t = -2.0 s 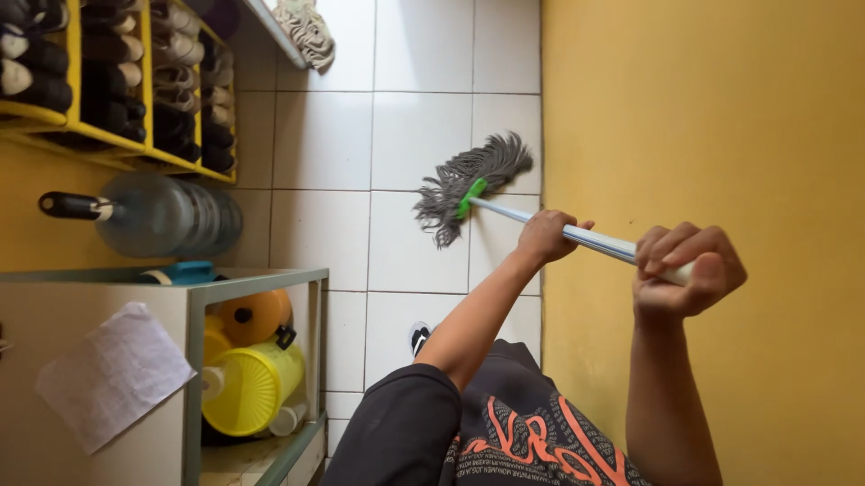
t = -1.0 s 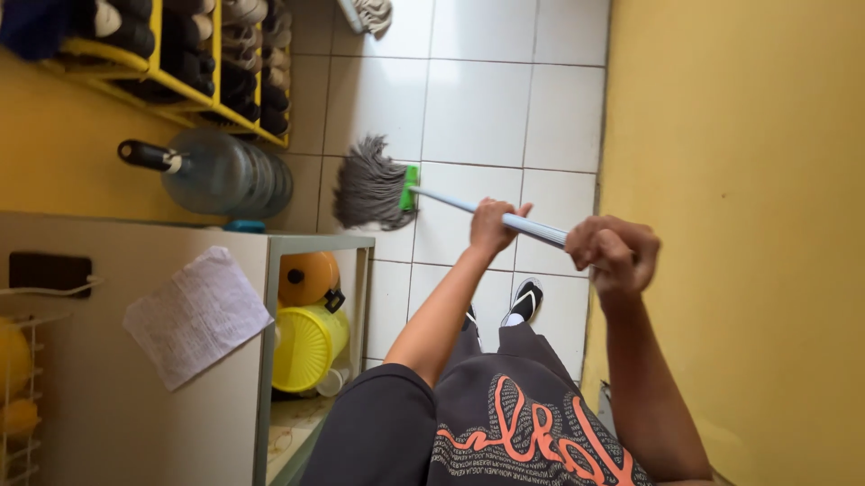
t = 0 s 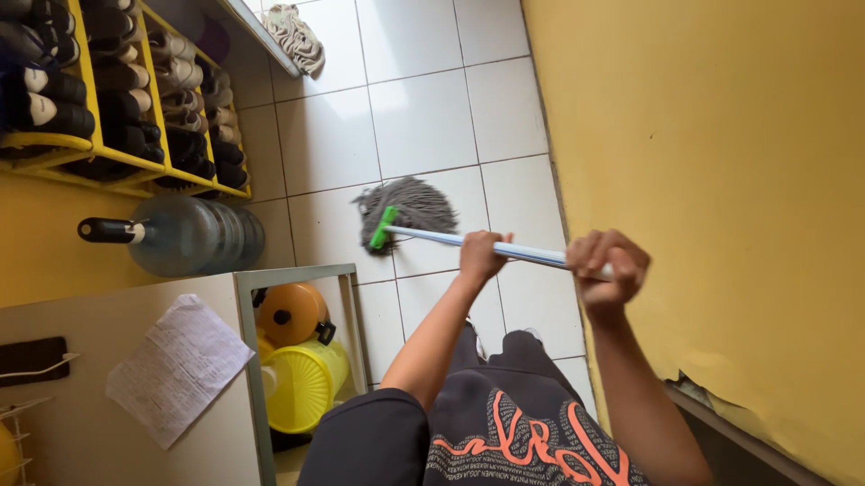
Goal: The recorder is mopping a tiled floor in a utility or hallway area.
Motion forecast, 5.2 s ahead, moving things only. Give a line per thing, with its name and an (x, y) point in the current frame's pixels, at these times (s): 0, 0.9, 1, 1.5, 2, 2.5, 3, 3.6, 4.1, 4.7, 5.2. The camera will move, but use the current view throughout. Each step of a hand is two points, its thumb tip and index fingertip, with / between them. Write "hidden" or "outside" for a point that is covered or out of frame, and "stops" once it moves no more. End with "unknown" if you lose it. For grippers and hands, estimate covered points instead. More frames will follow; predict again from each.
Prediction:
grey string mop with green head and white handle: (441, 238) (596, 266) (573, 281) (468, 291) (461, 434) (505, 404) (589, 412) (559, 440) outside outside (571, 468)
left hand: (513, 234)/(499, 251) (658, 264)/(639, 278) (644, 272)/(627, 287) (531, 280)/(522, 293) (516, 353)/(515, 371) (572, 355)/(558, 371) (655, 371)/(638, 380) (603, 386)/(593, 397) (580, 425)/(582, 437) (551, 476)/outside (615, 409)/(601, 410)
right hand: (621, 254)/(603, 270) (819, 354)/(775, 356) (829, 348)/(784, 352) (631, 365)/(618, 372) (597, 368)/(596, 388) outside outside outside outside outside outside

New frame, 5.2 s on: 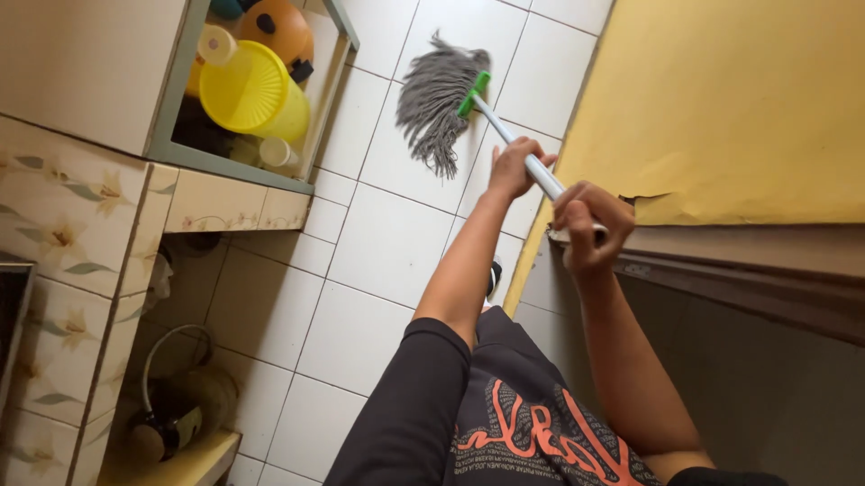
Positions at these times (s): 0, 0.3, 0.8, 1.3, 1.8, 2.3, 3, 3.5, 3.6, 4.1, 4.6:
grey string mop with green head and white handle: (496, 124) (499, 180) (440, 266) (568, 165) (575, 170) (420, 266) (444, 410) (516, 309) (532, 286) (463, 335) (399, 361)
left hand: (554, 156)/(539, 161) (586, 192)/(561, 199) (525, 245)/(509, 262) (628, 186)/(599, 200) (653, 183)/(626, 200) (510, 248)/(500, 264) (493, 316)/(496, 350) (579, 274)/(569, 294) (598, 266)/(592, 278) (549, 287)/(543, 300) (471, 314)/(463, 333)
right hand: (576, 203)/(562, 223) (689, 222)/(662, 239) (664, 240)/(642, 261) (734, 240)/(720, 264) (748, 216)/(741, 237) (600, 281)/(587, 296) (533, 367)/(559, 381) (649, 420)/(650, 427) (661, 407)/(665, 417) (653, 370)/(646, 380) (519, 416)/(514, 423)

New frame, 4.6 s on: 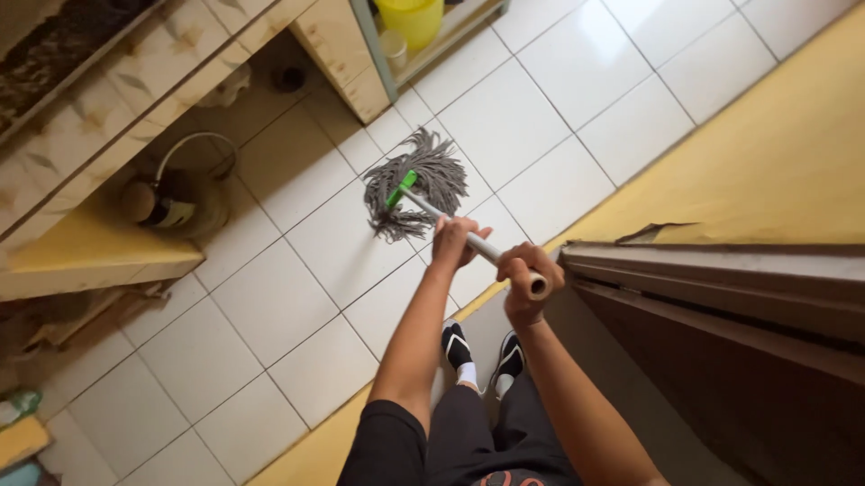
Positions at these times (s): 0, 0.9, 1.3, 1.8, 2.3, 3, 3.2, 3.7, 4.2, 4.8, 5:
grey string mop with green head and white handle: (428, 208) (410, 270) (538, 249) (541, 304) (412, 389) (486, 393) (515, 410) outside outside outside outside
left hand: (490, 230)/(473, 242) (479, 248)/(469, 269) (597, 256)/(579, 274) (619, 297)/(603, 310) (480, 363)/(476, 361) (540, 375)/(530, 365) (562, 368)/(549, 359) (629, 463)/(620, 456) outside outside outside
right hand: (518, 260)/(506, 271) (514, 269)/(507, 288) (624, 321)/(624, 336) (707, 342)/(691, 361) (535, 383)/(526, 396) outside outside outside unknown

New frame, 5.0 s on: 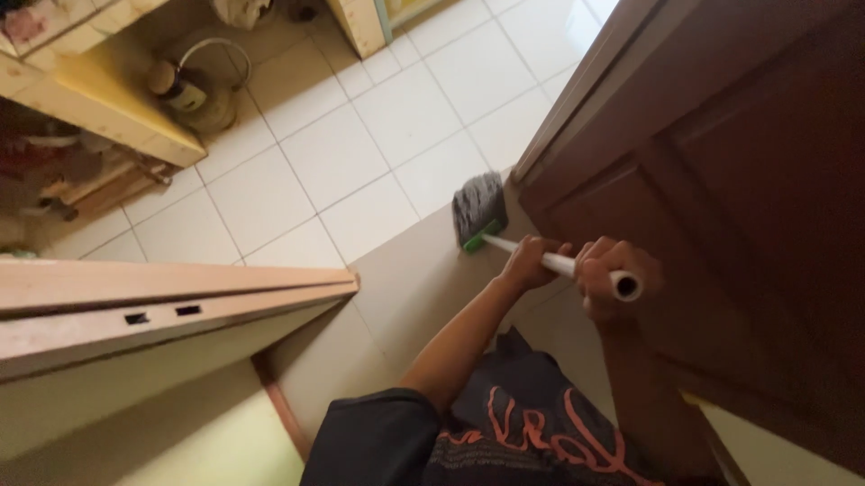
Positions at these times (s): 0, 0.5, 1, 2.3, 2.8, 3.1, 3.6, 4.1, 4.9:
grey string mop with green head and white handle: (503, 244) (435, 306) (506, 302) (567, 345) (484, 380) (437, 411) outside outside outside
left hand: (570, 252)/(561, 263) (512, 291)/(501, 306) (571, 295)/(560, 313) (617, 325)/(610, 337) (557, 346)/(551, 354) (502, 363)/(496, 375) (427, 433)/(427, 441) (418, 477)/(421, 484) (630, 457)/(617, 462)
right hand: (588, 269)/(591, 279) (564, 318)/(567, 330) (630, 368)/(637, 386) (679, 446)/(683, 454) (644, 433)/(648, 442) outside outside outside outside

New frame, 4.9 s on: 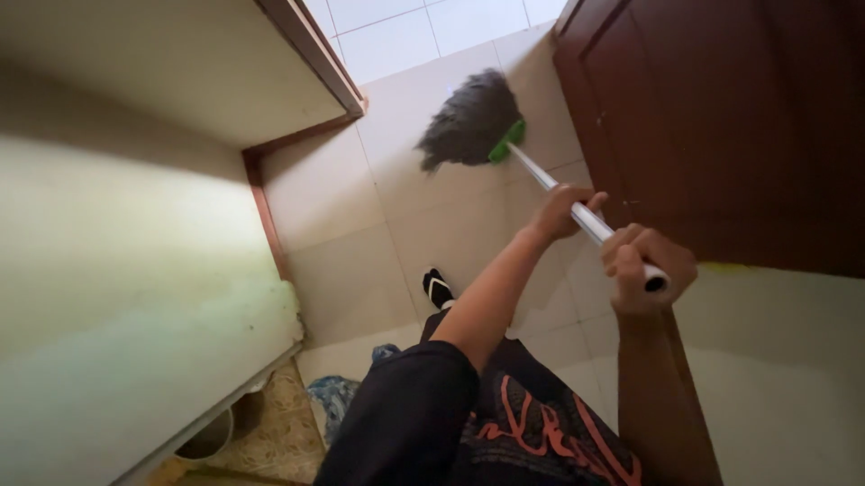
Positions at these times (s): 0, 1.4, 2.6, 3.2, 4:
grey string mop with green head and white handle: (535, 170) (582, 215) (410, 350) (535, 335) (496, 372)
left hand: (605, 196)/(589, 210) (659, 229)/(643, 239) (481, 319)/(474, 336) (613, 332)/(599, 339) (571, 346)/(560, 361)
right hand: (627, 246)/(625, 267) (726, 299)/(728, 317) (523, 445)/(527, 454) (664, 472)/(659, 479) outside

